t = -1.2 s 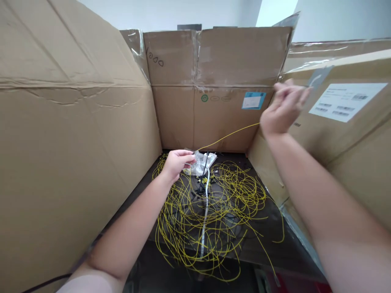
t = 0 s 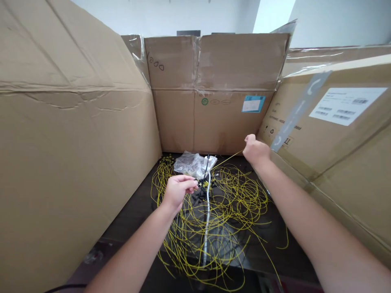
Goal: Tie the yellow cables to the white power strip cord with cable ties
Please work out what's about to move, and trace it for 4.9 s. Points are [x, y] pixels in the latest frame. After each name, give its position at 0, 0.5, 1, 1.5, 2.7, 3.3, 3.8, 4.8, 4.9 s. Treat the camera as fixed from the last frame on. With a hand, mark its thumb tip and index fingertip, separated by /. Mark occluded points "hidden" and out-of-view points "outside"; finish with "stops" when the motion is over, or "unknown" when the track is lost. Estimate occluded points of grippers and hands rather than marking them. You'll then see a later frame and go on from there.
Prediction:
thin yellow cable: [214, 168] [208, 183] [205, 200] [206, 203] [212, 201] [211, 201] [212, 199] [212, 202] [212, 203]
small black plastic piece: [196, 181] [201, 185] [204, 193] [205, 195] [215, 189] [213, 192] [212, 190] [213, 192] [213, 192]
left hand: [198, 182]/[196, 181] [203, 189]/[201, 188] [205, 196]/[203, 196] [206, 198]/[205, 199] [212, 191]/[217, 189] [214, 194]/[215, 193] [213, 192]/[214, 192] [214, 195]/[216, 192] [214, 196]/[217, 193]
right hand: [247, 142]/[248, 141] [226, 170]/[223, 171] [217, 193]/[210, 191] [212, 197]/[211, 196] [218, 193]/[214, 194] [214, 197]/[212, 204] [219, 193]/[216, 187] [216, 195]/[216, 199] [216, 195]/[216, 199]

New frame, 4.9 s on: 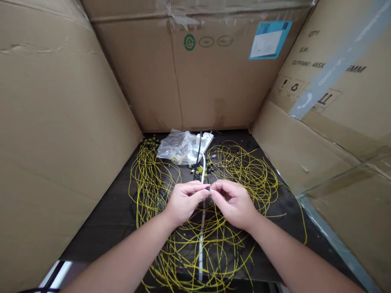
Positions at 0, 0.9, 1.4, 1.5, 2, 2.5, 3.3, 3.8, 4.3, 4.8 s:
thin yellow cable: [206, 203] [186, 202] [179, 201] [178, 201] [175, 203] [175, 203] [188, 208] [194, 204] stops
small black plastic piece: [208, 188] [190, 170] [180, 167] [178, 166] [176, 166] [175, 165] [194, 177] [200, 179] stops
left hand: [210, 193]/[213, 188] [188, 174]/[191, 172] [178, 167]/[180, 166] [177, 167]/[179, 167] [175, 166]/[177, 167] [174, 165]/[177, 166] [196, 180]/[199, 179] [201, 181]/[203, 177] stops
right hand: [211, 191]/[213, 198] [219, 176]/[219, 180] [190, 166]/[190, 168] [186, 165]/[188, 167] [192, 171]/[191, 171] [191, 174]/[188, 174] [208, 180]/[210, 178] stops

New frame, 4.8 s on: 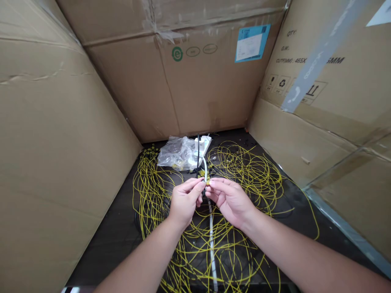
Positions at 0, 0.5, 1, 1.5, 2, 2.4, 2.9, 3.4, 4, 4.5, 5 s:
small black plastic piece: [204, 181] [206, 181] [204, 183] [205, 184] stops
left hand: [205, 184]/[207, 179] [207, 186]/[211, 181] [206, 187]/[211, 182] [207, 188]/[213, 186] [204, 189]/[209, 200] [205, 190]/[209, 198] [205, 191]/[209, 197] [204, 191]/[207, 203] [205, 192]/[212, 196] [204, 187]/[208, 193] [205, 191]/[211, 198]
right hand: [212, 182]/[212, 180] [212, 181]/[213, 178] [211, 181]/[211, 178] [210, 184]/[210, 181] [209, 188]/[209, 186] [211, 191]/[209, 189] [211, 191]/[208, 190] [207, 189]/[208, 189] [209, 190]/[209, 189] [209, 187]/[207, 181] [210, 190]/[209, 186]

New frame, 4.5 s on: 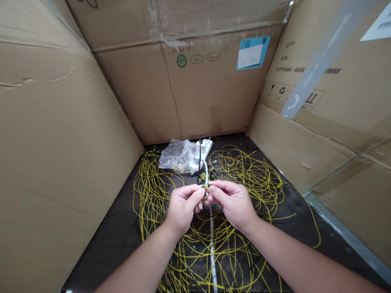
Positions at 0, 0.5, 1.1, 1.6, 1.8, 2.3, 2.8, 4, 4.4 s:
thin yellow cable: [204, 213] [204, 213] [204, 217] [205, 217] [205, 218] [205, 215] [206, 214] [180, 174] [167, 209]
small black plastic piece: [204, 188] [204, 189] [204, 192] [206, 193] [206, 194] [205, 191] [206, 188] [137, 142] hidden
small yellow connector: [206, 188] [207, 189] [207, 192] [208, 193] [208, 193] [207, 190] [207, 187] [136, 138] hidden
left hand: [205, 190]/[209, 196] [206, 194]/[212, 201] [205, 195]/[211, 205] [208, 198]/[214, 207] [208, 200]/[215, 206] [207, 197]/[215, 194] [207, 192]/[211, 190] [138, 137]/[140, 137] [150, 148]/[147, 149]
right hand: [210, 190]/[208, 184] [211, 193]/[210, 189] [211, 196]/[209, 197] [211, 197]/[206, 198] [211, 196]/[207, 196] [211, 193]/[208, 191] [212, 188]/[208, 185] [220, 196]/[213, 190] [207, 212]/[199, 198]

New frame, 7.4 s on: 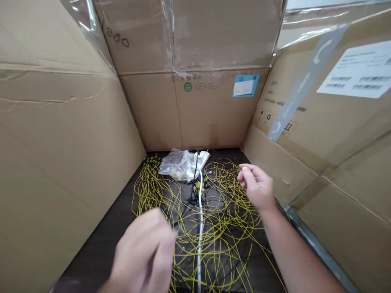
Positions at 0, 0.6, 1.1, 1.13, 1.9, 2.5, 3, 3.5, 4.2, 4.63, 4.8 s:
thin yellow cable: [211, 203] [186, 201] [196, 216] [196, 216] [199, 214] [197, 219] [197, 220] [197, 219] [219, 202] [236, 168] [239, 156]
right hand: [245, 169]/[240, 168] [211, 203]/[208, 206] [202, 210]/[199, 208] [202, 210]/[199, 208] [205, 206]/[202, 205] [199, 215]/[199, 218] [200, 216]/[199, 220] [200, 210]/[200, 214] [241, 173]/[242, 174] [298, 115]/[294, 124] [342, 69]/[329, 81]

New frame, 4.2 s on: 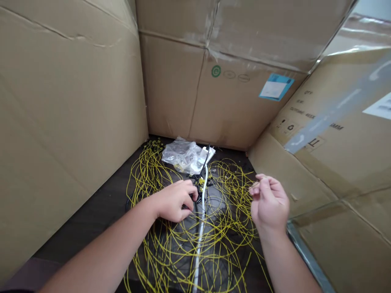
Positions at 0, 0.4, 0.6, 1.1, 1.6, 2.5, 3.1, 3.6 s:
thin yellow cable: [229, 203] [260, 172] [267, 160] [263, 160] [249, 154] [202, 135] [239, 176] [231, 172]
left hand: [191, 212]/[190, 216] [191, 212]/[191, 216] [190, 210]/[192, 213] [230, 182]/[228, 149] [262, 130]/[258, 137] [160, 86]/[174, 96] [247, 185]/[242, 190] [234, 181]/[224, 194]
right hand: [262, 178]/[261, 179] [367, 129]/[359, 138] outside [308, 144]/[302, 148] [240, 161]/[254, 139] [244, 165]/[239, 162] [240, 167]/[239, 163] [236, 173]/[236, 169]

